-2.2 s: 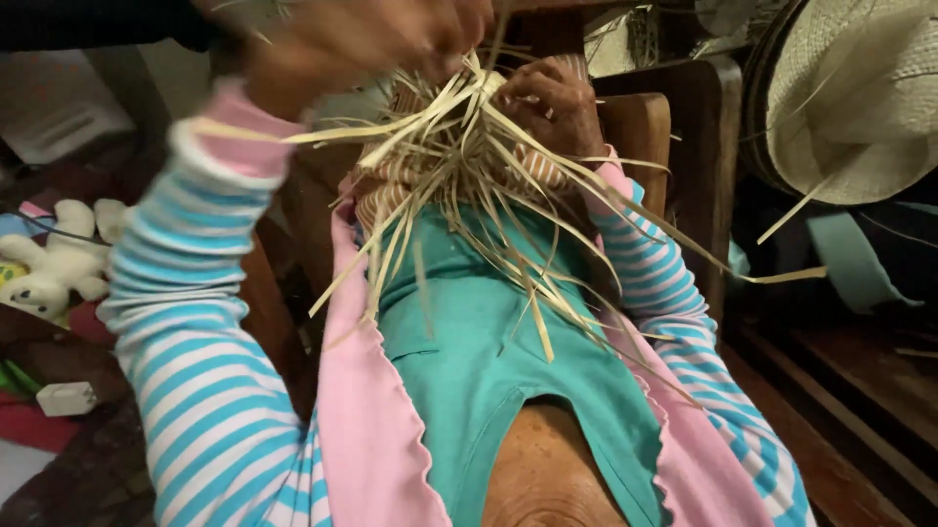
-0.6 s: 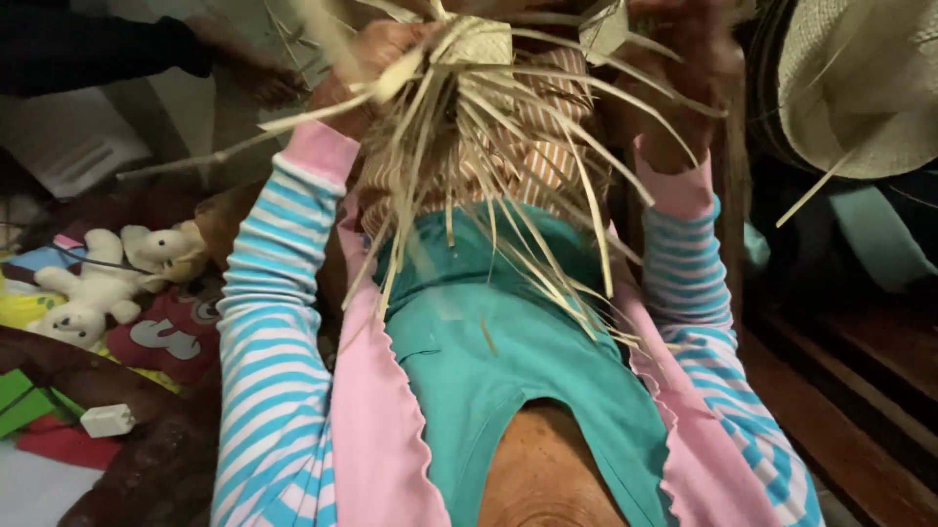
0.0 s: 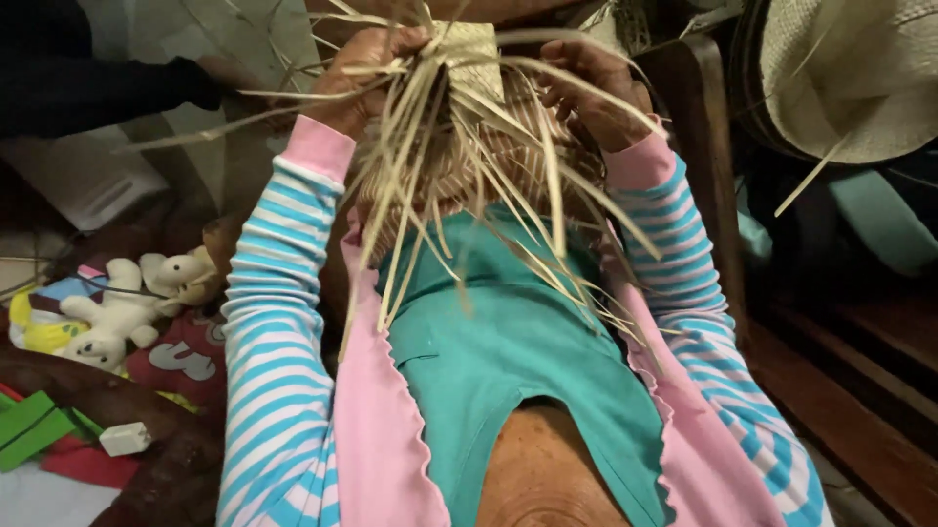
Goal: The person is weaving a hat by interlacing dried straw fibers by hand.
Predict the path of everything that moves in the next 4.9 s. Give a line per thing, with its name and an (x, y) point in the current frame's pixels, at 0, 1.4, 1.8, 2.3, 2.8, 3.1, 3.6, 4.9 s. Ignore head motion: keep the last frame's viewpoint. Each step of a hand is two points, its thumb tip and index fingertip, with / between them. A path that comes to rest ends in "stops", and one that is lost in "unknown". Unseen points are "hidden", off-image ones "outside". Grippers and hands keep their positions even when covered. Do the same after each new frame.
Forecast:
partly woven straw hat with loose fibers: (460, 62) (449, 84) (453, 84) (461, 85) (462, 94) stops
left hand: (427, 34)/(427, 45) (445, 160)/(413, 178) (452, 109)/(441, 109) (476, 111)/(451, 114) (459, 104)/(440, 113) (451, 111)/(436, 118) (467, 112)/(448, 117) (453, 98)/(433, 108)
right hand: (553, 67)/(546, 54) (487, 84)/(481, 78) (505, 88)/(502, 62) (496, 92)/(483, 72) (488, 106)/(482, 88) (485, 118)/(484, 92) (484, 115)/(474, 84) (675, 65)/(710, 47)

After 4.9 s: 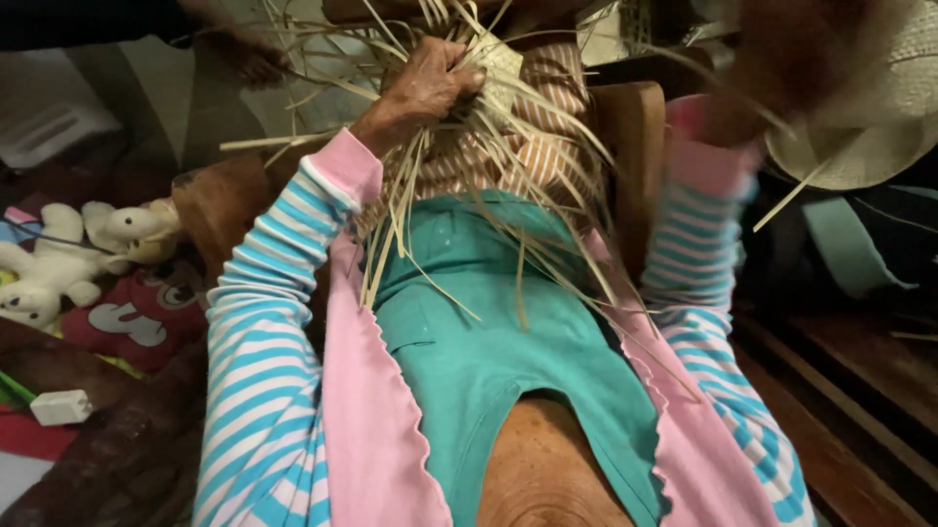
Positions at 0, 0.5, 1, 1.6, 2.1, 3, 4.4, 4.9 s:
partly woven straw hat with loose fibers: (487, 70) (502, 69) (497, 82) (483, 68) (494, 94) (508, 77) (503, 79) (497, 70)
left hand: (482, 76)/(461, 83) (489, 81)/(475, 87) (490, 93)/(469, 98) (495, 82)/(462, 97) (493, 89)/(469, 105) (504, 88)/(497, 96) (497, 90)/(496, 104) (493, 80)/(476, 102)
right hand: (705, 72)/(744, 59) (582, 270)/(563, 267) (561, 144)/(569, 130) (498, 89)/(499, 96) (503, 48)/(511, 50) (591, 120)/(602, 143) (523, 75)/(522, 57) (518, 78)/(511, 67)

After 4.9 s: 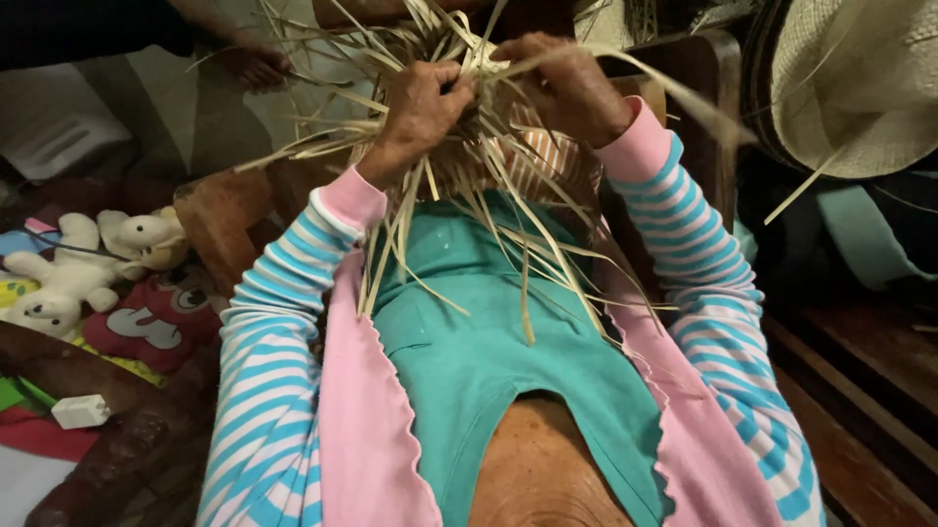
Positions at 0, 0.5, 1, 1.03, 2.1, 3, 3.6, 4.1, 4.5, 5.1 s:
partly woven straw hat with loose fibers: (481, 70) (467, 72) (472, 64) (472, 64) (474, 71) (479, 91) stops
left hand: (478, 80)/(461, 103) (435, 90)/(434, 101) (460, 80)/(434, 95) (458, 78)/(433, 94) (460, 77)/(438, 99) (457, 94)/(467, 101) (435, 80)/(431, 53) (479, 119)/(461, 133) (466, 119)/(466, 132) (472, 133)/(463, 134)
right hand: (501, 78)/(494, 67) (483, 122)/(479, 86) (507, 74)/(498, 89) (507, 74)/(498, 88) (516, 110)/(504, 90) (501, 156)/(487, 136) (505, 159)/(494, 152) (504, 161)/(498, 155) (515, 143)/(504, 139) (514, 126)/(502, 123)

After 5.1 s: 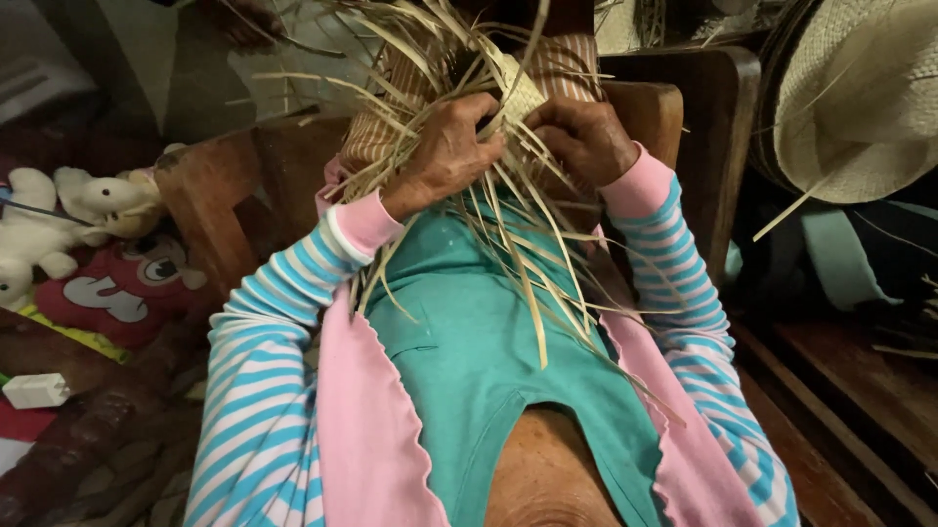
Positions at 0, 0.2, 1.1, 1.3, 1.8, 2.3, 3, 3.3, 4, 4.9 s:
partly woven straw hat with loose fibers: (510, 94) (511, 90) (519, 107) (515, 105) (511, 102) (516, 107) (524, 118) (522, 116) (523, 112) (515, 109)
left hand: (495, 133)/(487, 132) (503, 129)/(488, 133) (506, 127)/(500, 134) (504, 130)/(503, 137) (502, 134)/(506, 139) (519, 138)/(510, 144) (515, 136)/(502, 142) (528, 137)/(511, 143) (542, 135)/(519, 141) (544, 137)/(495, 149)
right hand: (540, 130)/(527, 126) (538, 130)/(540, 121) (570, 108)/(583, 107) (528, 136)/(531, 135) (522, 147)/(512, 144) (525, 147)/(527, 155) (542, 164)/(544, 160) (538, 131)/(540, 140) (541, 107)/(550, 86) (524, 133)/(524, 109)

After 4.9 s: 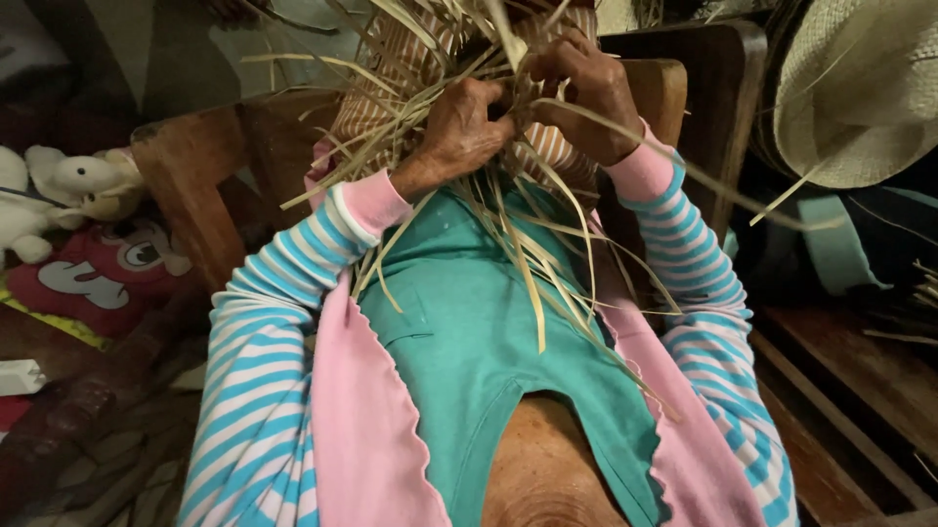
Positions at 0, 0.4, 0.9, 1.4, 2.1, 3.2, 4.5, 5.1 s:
left hand: (546, 110)/(494, 123) (539, 113)/(507, 121) (523, 112)/(508, 121) (541, 111)/(509, 122) (510, 96)/(505, 108) (531, 79)/(508, 115) (528, 85)/(522, 83) (514, 82)/(499, 67)
right hand: (525, 105)/(526, 79) (511, 109)/(533, 86) (512, 113)/(532, 94) (526, 120)/(545, 109) (588, 140)/(574, 146) (712, 124)/(673, 59) (527, 61)/(523, 60) (535, 107)/(545, 103)

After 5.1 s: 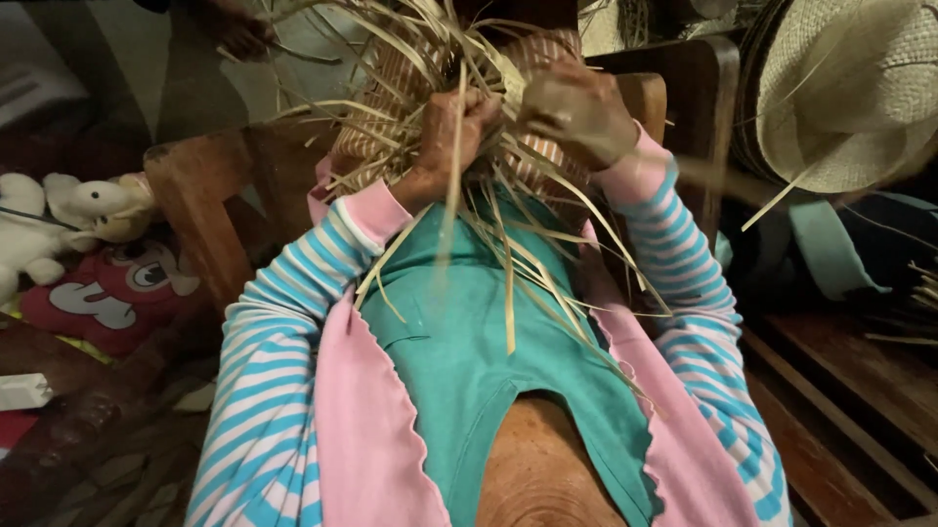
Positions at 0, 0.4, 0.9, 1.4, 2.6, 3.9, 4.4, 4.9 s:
partly woven straw hat with loose fibers: (495, 88) (515, 76) (504, 87) (494, 69) (492, 73) (483, 76) (483, 71) (471, 73)
left hand: (499, 100)/(485, 87) (515, 84)/(491, 110) (496, 101)/(466, 121) (477, 97)/(477, 79) (488, 101)/(479, 119) (484, 94)/(482, 108) (475, 92)/(474, 112) (495, 104)/(483, 109)
right hand: (517, 120)/(527, 118) (524, 130)/(516, 135) (526, 152)/(511, 153) (514, 96)/(502, 75) (502, 104)/(507, 87) (485, 129)/(486, 123) (479, 124)/(478, 115) (477, 82)/(489, 78)

